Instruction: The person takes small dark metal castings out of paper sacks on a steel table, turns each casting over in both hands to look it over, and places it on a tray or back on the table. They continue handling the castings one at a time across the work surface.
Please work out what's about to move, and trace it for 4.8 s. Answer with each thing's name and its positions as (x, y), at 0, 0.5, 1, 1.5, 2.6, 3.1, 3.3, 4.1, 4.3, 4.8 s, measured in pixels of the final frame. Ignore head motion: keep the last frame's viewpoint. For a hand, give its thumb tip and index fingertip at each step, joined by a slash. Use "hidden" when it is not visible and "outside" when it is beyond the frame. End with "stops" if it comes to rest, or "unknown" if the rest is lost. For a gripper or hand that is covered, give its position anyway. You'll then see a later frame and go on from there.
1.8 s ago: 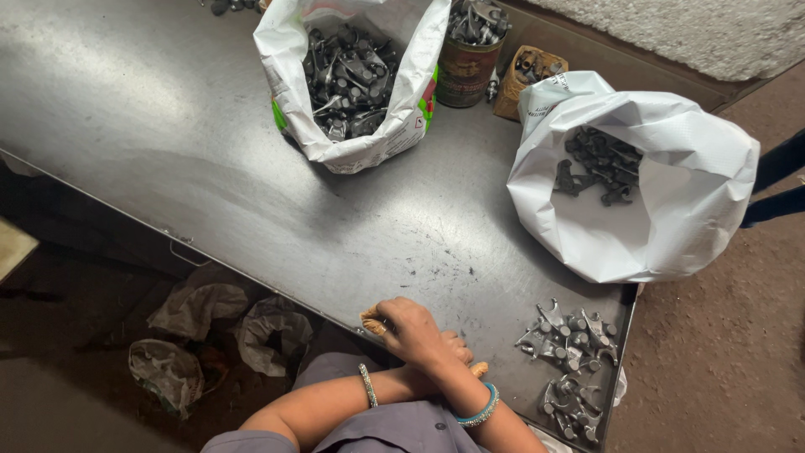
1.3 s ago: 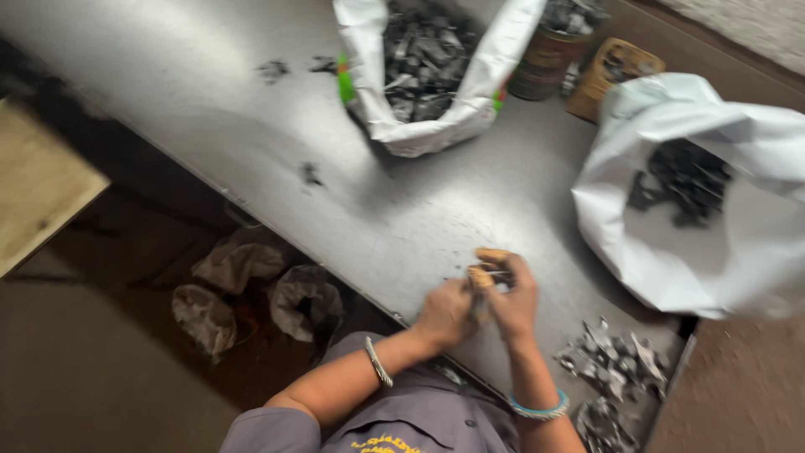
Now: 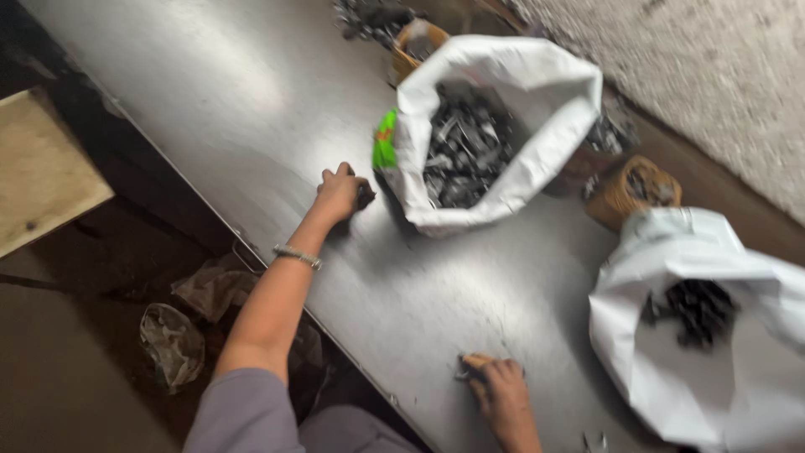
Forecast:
dark forked metal casting: (468, 371) (504, 396) (515, 402) (505, 411) hidden hidden hidden hidden hidden hidden
dark forked metal casting: (364, 195) (485, 346) (513, 356) (513, 356) (525, 390) (519, 397) (515, 404) hidden hidden hidden
dark forked metal casting: (356, 186) (484, 328) (490, 344) (495, 360) (489, 380) (506, 372) (506, 372) (505, 385) (514, 402) (505, 405)
left hand: (368, 199)/(371, 191) (474, 348)/(493, 342) (510, 377)/(513, 359) (492, 393)/(490, 389) (488, 394)/(497, 367) (502, 396)/(507, 385) (501, 398)/(502, 385) (493, 372)/(498, 346) (501, 385)/(506, 372) (499, 382)/(496, 380)
right hand: (472, 382)/(471, 356) (502, 424)/(534, 408) (525, 425)/(537, 400) (532, 418)/(511, 404) (530, 404)/(543, 389) (546, 408)/(524, 396) (536, 405)/(519, 400) (515, 399)/(527, 382) (535, 407)/(523, 391) (530, 409)/(515, 400)

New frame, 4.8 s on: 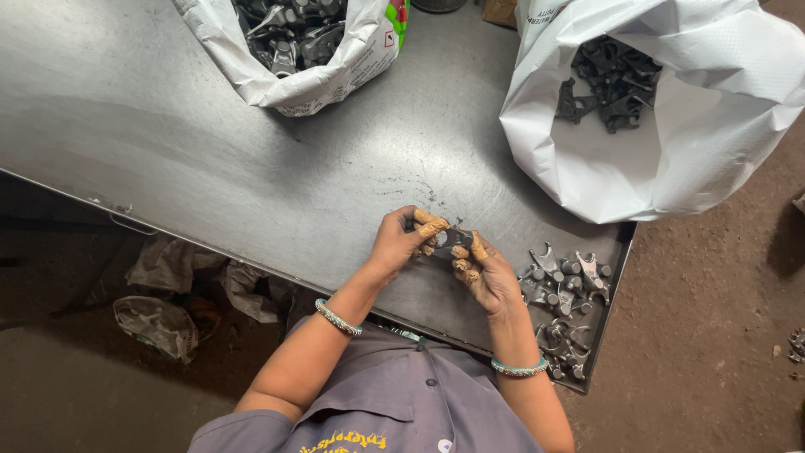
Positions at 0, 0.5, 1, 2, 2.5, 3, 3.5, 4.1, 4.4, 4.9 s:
dark forked metal casting: hidden hidden hidden hidden hidden hidden (353, 170) (391, 211) (431, 234) (428, 235)
dark forked metal casting: hidden hidden hidden hidden hidden hidden (185, 97) (209, 86) (203, 87) (282, 145)
left hand: (437, 226)/(435, 225) (437, 232)/(431, 232) (424, 224)/(427, 213) (432, 238)/(423, 213) (450, 270)/(442, 236) (437, 270)/(427, 238) (272, 196)/(175, 134) (244, 108)/(172, 19) (228, 118)/(190, 40) (292, 207)/(306, 138)
right hand: (477, 238)/(463, 236) (471, 239)/(462, 239) (525, 188)/(529, 171) (442, 265)/(441, 253) (451, 256)/(447, 245) (446, 255)/(454, 230) (395, 251)/(402, 194) (394, 235)/(385, 211) (443, 244)/(440, 220) (427, 249)/(435, 221)

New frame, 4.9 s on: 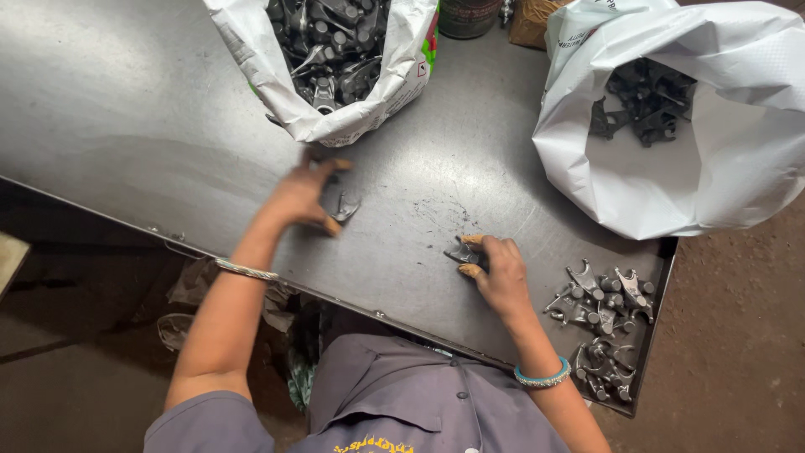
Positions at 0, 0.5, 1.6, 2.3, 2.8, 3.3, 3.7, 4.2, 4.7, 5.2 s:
dark forked metal casting: (465, 255) (500, 263) hidden hidden hidden hidden hidden hidden hidden hidden
dark forked metal casting: (345, 209) (452, 254) (478, 269) stops
dark forked metal casting: (323, 172) (446, 222) (483, 241) (507, 270) (508, 272) (575, 209) (643, 145) stops
dark forked metal casting: (274, 121) (274, 121) (286, 131) (485, 225) (485, 225) (485, 225) (495, 237) (502, 267) hidden hidden
left hand: (331, 230)/(345, 164) (456, 279)/(464, 229) (319, 142)/(281, 112) (486, 263)/(490, 232) (485, 272)/(487, 257) (477, 267)/(463, 245) (470, 252)/(460, 225) (480, 268)/(480, 254) (469, 257)/(466, 255) (444, 237)/(438, 222)
right hand: (464, 269)/(472, 241) (526, 265)/(509, 260) (480, 252)/(492, 225) (520, 278)/(526, 259) (529, 262)/(506, 271) (513, 231)/(523, 215) (506, 239)/(506, 233) (524, 258)/(504, 250) (535, 261)/(527, 261) (483, 284)/(484, 256)

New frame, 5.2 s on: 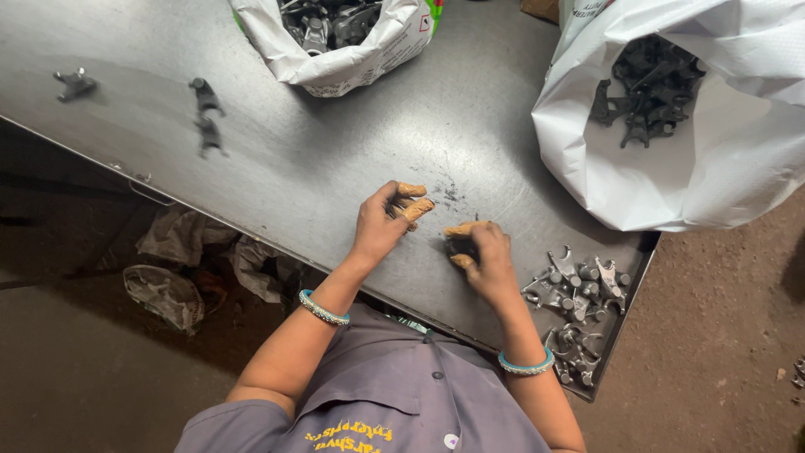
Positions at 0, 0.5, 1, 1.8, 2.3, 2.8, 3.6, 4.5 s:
dark forked metal casting: (459, 248) (483, 252) hidden hidden hidden hidden hidden hidden
dark forked metal casting: hidden (468, 283) (468, 283) (484, 273) (515, 250) hidden hidden hidden
dark forked metal casting: (205, 96) (205, 96) (205, 96) (314, 163) (455, 213) (452, 205) (501, 242) (519, 288)
dark forked metal casting: (209, 135) (209, 135) (209, 135) (313, 183) (460, 245) (453, 239) stops
dark forked metal casting: (76, 84) (76, 84) (76, 84) (76, 84) (76, 84) (76, 84) (321, 165) (444, 209)
left hand: (424, 207)/(421, 190) (363, 181)/(347, 159) (219, 156)/(186, 88) (324, 200)/(317, 146) (453, 232)/(455, 195) (133, 100)/(32, 51) (333, 180)/(324, 153) (484, 275)/(482, 273)
right hand: (459, 260)/(464, 232) (500, 250)/(494, 233) (555, 236)/(571, 206) (494, 270)/(490, 242) (521, 259)/(507, 238) (444, 237)/(463, 205) (517, 249)/(518, 215) (504, 304)/(510, 287)

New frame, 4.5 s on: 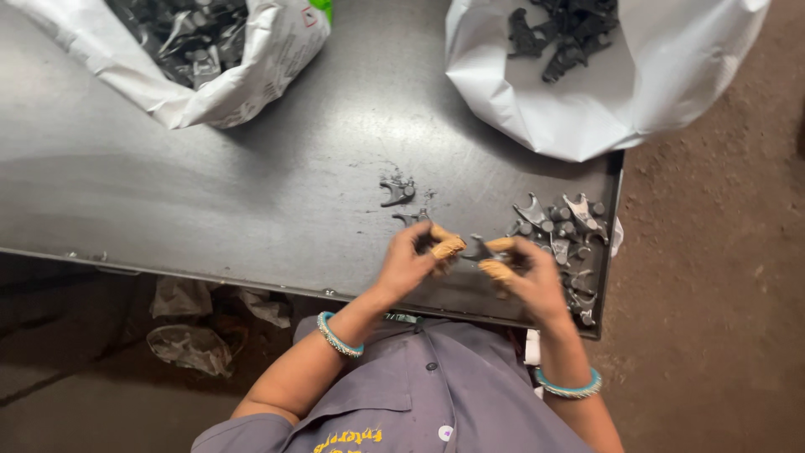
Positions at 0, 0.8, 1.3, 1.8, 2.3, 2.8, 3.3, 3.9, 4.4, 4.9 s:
dark forked metal casting: (479, 250) (612, 433) hidden hidden hidden hidden hidden hidden hidden hidden
dark forked metal casting: (413, 220) (413, 220) (413, 220) (413, 220) (413, 220) (429, 217) (441, 229) (544, 80) hidden hidden
dark forked metal casting: (398, 191) (394, 195) (395, 215) (430, 218) hidden hidden hidden hidden hidden hidden
dark forked metal casting: hidden hidden hidden hidden hidden hidden hidden (80, 138) (80, 138) (238, 172)
dark forked metal casting: hidden hidden hidden hidden hidden hidden hidden outside (70, 234) (234, 181)
left hand: (456, 244)/(456, 243) (395, 202)/(386, 190) (387, 201)/(393, 201) (407, 208)/(420, 214) (377, 197)/(387, 191) (406, 220)/(406, 192) (423, 220)/(423, 210) (372, 208)/(356, 190) (133, 229)/(69, 209) (114, 138)/(52, 117)
right hand: (488, 265)/(490, 247) (609, 396)/(619, 411) (461, 248)/(472, 204) (452, 215)/(450, 203) (529, 148)/(553, 114) (443, 219)/(445, 201) (463, 209)/(443, 194) (562, 114)/(556, 103) (315, 216)/(299, 178) (287, 182)/(271, 168)

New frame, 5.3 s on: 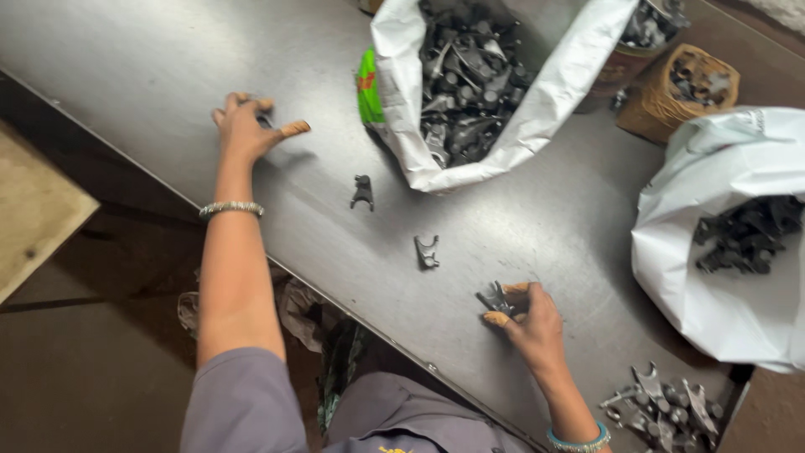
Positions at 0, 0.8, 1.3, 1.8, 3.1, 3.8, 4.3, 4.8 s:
dark forked metal casting: (498, 299) (577, 380) hidden hidden hidden hidden hidden hidden
dark forked metal casting: (428, 253) (501, 313) (540, 334) (575, 357) hidden hidden hidden hidden
dark forked metal casting: (362, 193) (491, 287) (526, 313) (526, 313) (576, 336) hidden hidden hidden
dark forked metal casting: (262, 120) (491, 272) (517, 307) (516, 316) hidden (539, 320) (543, 318) (550, 324)
left hand: (313, 131)/(268, 104) (480, 327)/(492, 267) (482, 334)/(504, 275) (503, 336)/(518, 286) (556, 345)/(546, 305) (518, 292)/(514, 277) (492, 298)/(508, 276) (529, 312)/(530, 309)
right hand: (485, 313)/(511, 291) (580, 357)/(563, 356) (506, 335)/(537, 308) (569, 356)/(570, 338) (589, 337)/(592, 300) (639, 311)/(620, 304) (527, 326)/(540, 300) (572, 330)/(564, 313)

